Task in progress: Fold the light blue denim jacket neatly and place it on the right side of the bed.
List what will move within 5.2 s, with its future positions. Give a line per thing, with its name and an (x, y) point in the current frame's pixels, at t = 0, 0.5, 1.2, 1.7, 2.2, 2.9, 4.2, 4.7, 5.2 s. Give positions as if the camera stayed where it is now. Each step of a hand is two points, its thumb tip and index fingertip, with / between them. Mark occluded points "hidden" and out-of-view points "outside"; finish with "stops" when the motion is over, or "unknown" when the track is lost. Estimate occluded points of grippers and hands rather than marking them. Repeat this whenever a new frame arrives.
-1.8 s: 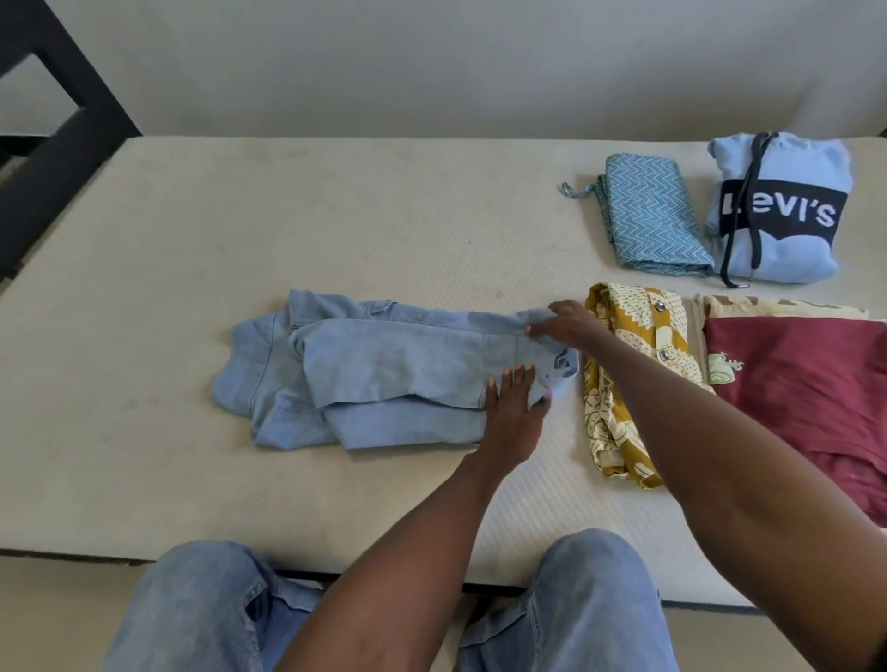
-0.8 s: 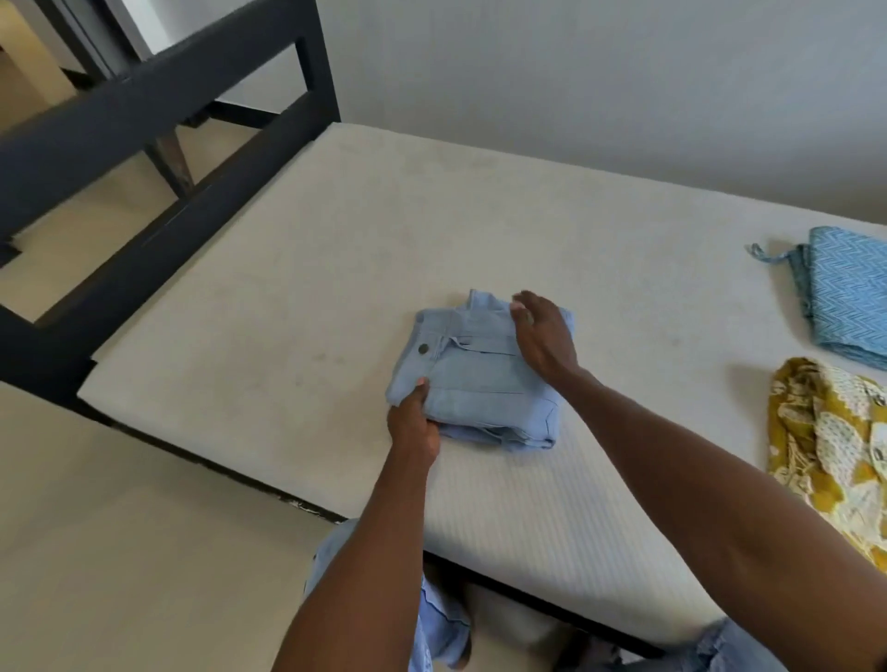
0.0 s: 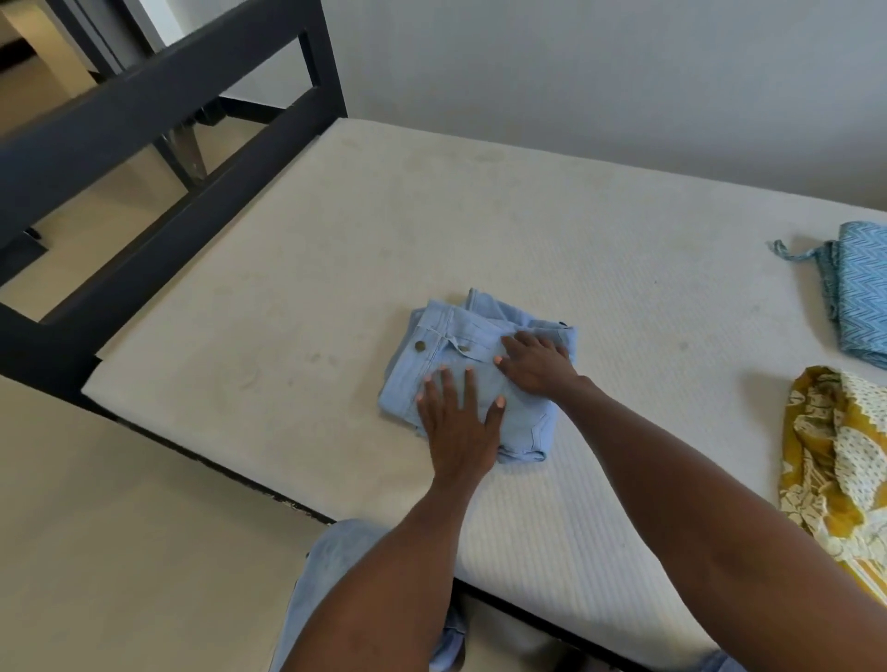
light blue denim jacket: (474, 371) (478, 388) (557, 513) (626, 477) outside (881, 519) (850, 495) stops
left hand: (495, 400)/(456, 370) (457, 395)/(446, 401) (516, 473)/(506, 474) (584, 449)/(580, 439) outside (873, 509)/(791, 496) (690, 489)/(687, 441) (605, 432)/(609, 403) outside
right hand: (497, 356)/(509, 334) (487, 358)/(524, 340) (603, 481)/(609, 496) (690, 487)/(679, 468) outside outside (819, 531)/(806, 511) (724, 459)/(709, 453) outside

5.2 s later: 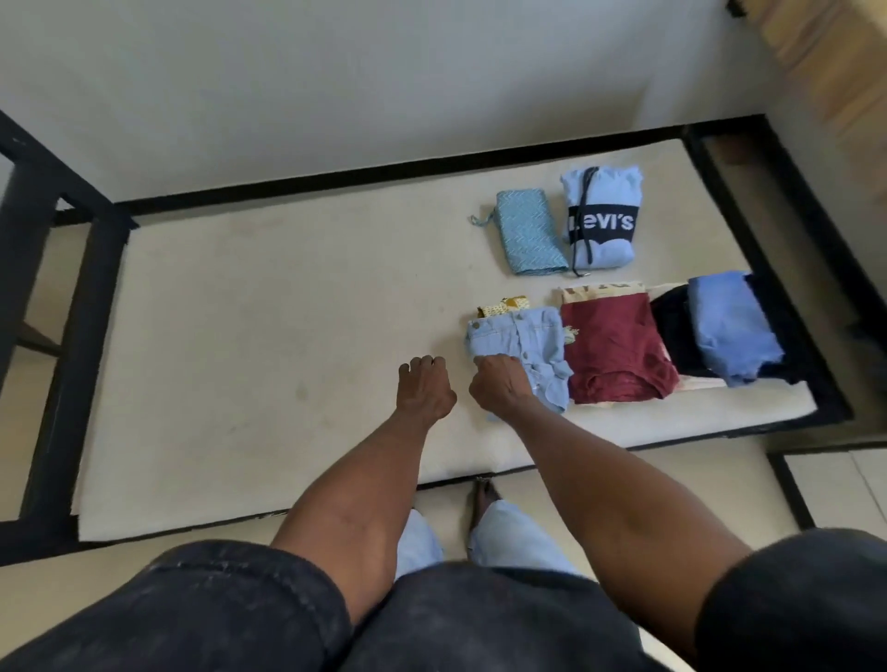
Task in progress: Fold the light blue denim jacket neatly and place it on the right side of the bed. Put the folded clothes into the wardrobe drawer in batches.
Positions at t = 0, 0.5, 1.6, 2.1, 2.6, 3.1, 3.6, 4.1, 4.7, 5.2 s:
left hand: (439, 385)/(436, 370) (540, 391)/(538, 375) outside outside outside outside outside outside outside outside
right hand: (486, 378)/(480, 375) (579, 410)/(573, 401) outside outside outside outside outside outside outside outside

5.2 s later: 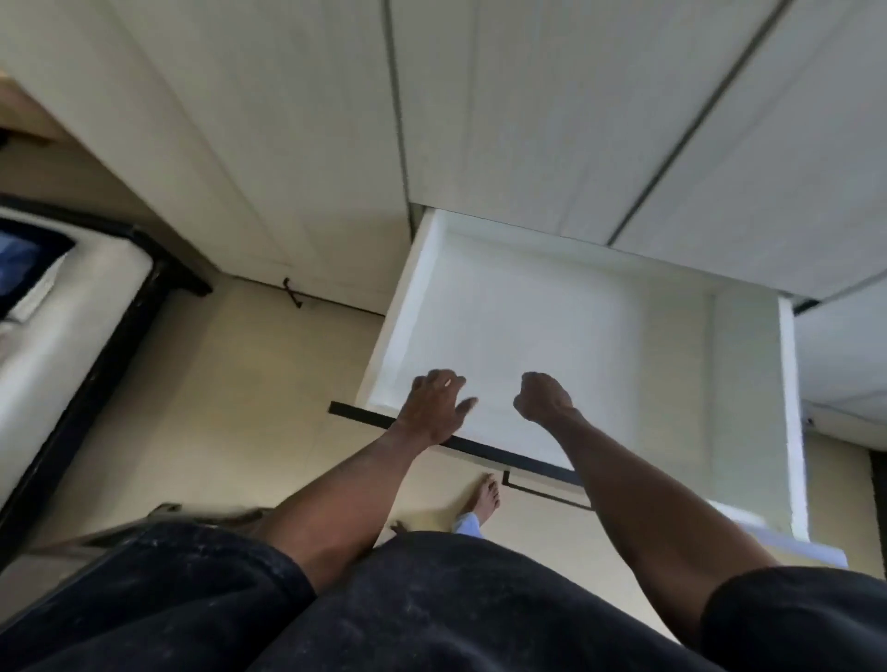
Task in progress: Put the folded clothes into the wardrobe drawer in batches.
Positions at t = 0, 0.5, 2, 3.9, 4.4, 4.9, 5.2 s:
stack of blue jeans and black pants: (21, 266) (21, 266) (28, 279) (43, 263) (191, 273) (427, 221) (498, 259)
left hand: (474, 399)/(462, 380) (184, 379)/(177, 362) outside outside (71, 210)/(96, 228) (341, 151)/(360, 165) (435, 200)/(445, 221)
right hand: (530, 403)/(528, 399) (264, 331)/(261, 319) outside outside unknown

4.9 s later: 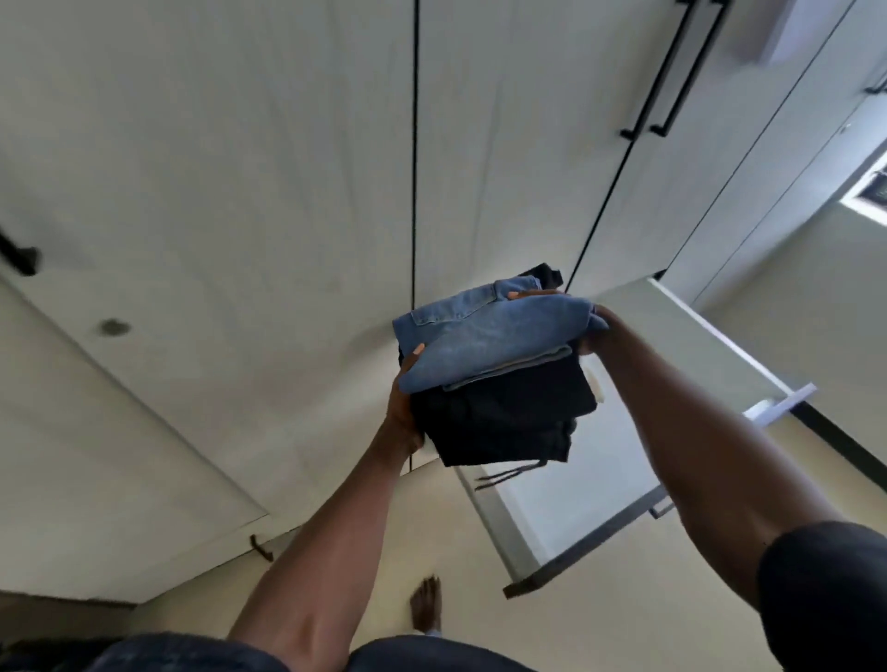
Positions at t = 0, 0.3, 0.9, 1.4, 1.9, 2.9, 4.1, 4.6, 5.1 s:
stack of blue jeans and black pants: (496, 363) (565, 347) (552, 391) (537, 392) (528, 394) (540, 414) hidden hidden hidden
wardrobe drawer with black handle: (610, 450) (610, 450) (610, 450) (610, 450) (610, 450) (627, 407) (562, 334) (554, 333) (532, 335)
left hand: (432, 351)/(452, 353) (515, 342)/(534, 351) (515, 393)/(521, 398) (515, 391)/(487, 375) (517, 416)/(492, 398) (600, 538)/(568, 498) (519, 381)/(486, 358) (508, 391)/(482, 357) (534, 402)/(518, 377)
right hand: (577, 323)/(567, 313) (583, 300)/(622, 317) (549, 364)/(556, 380) (530, 389)/(525, 377) (537, 429)/(518, 401) (632, 523)/(627, 480) (545, 360)/(553, 334) (540, 370)/(544, 333) (552, 393)/(544, 371)

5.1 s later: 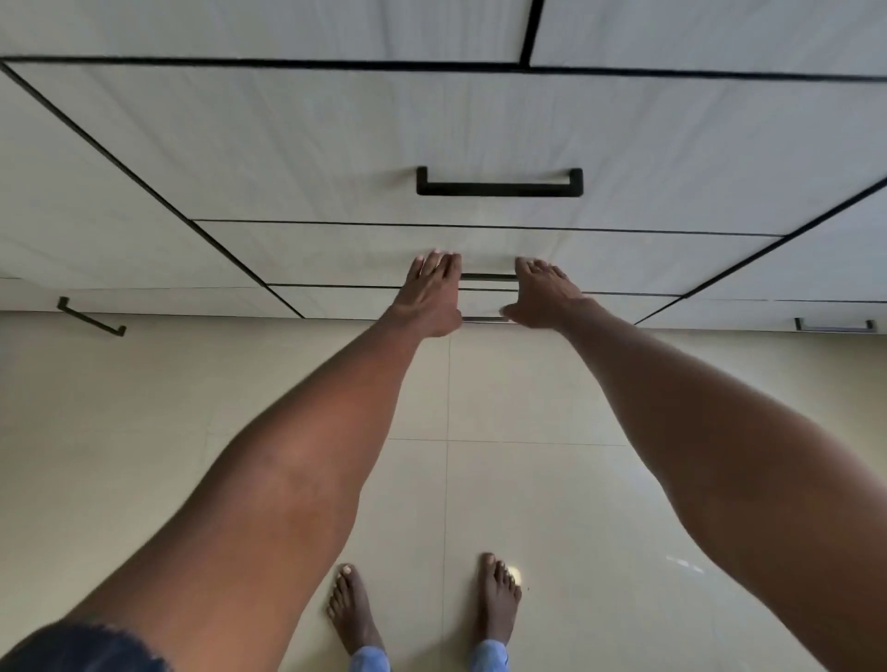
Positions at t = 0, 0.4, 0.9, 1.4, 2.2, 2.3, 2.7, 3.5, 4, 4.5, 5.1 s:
wardrobe drawer with black handle: (488, 263) (483, 268) (490, 320) (487, 399) (183, 461) stops
left hand: (453, 308)/(452, 249) (449, 319)/(449, 277) (448, 453)/(440, 425) (442, 628)/(438, 598) outside outside outside outside outside outside outside
right hand: (503, 308)/(521, 263) (507, 320)/(512, 281) (510, 455)/(513, 429) (513, 634)/(516, 580) outside outside outside outside outside outside outside

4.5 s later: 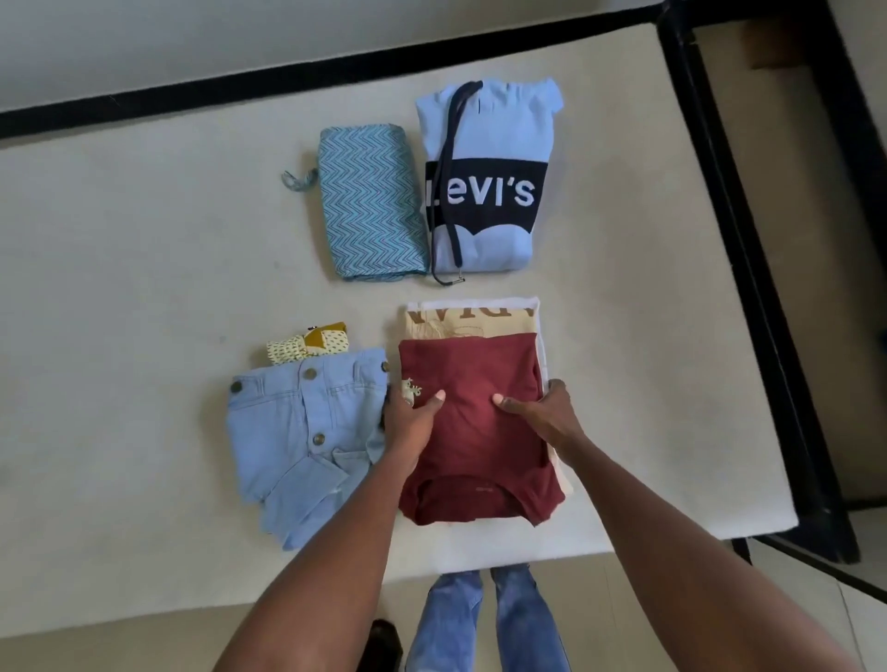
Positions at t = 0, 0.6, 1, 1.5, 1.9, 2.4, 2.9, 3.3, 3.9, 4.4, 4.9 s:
stack of maroon and beige T-shirts: (474, 413) (484, 416) (513, 415) (513, 414) (509, 429) (580, 641) outside hidden hidden outside outside
left hand: (447, 391)/(418, 379) (463, 389)/(433, 389) (441, 337)/(431, 344) (493, 405)/(479, 402) (493, 422)/(485, 416) (551, 604)/(545, 572) outside unknown
right hand: (490, 392)/(533, 391) (498, 402)/(512, 389) (531, 397)/(560, 384) (525, 411)/(542, 414) (524, 428)/(538, 422) (622, 655)/(625, 635) outside unknown

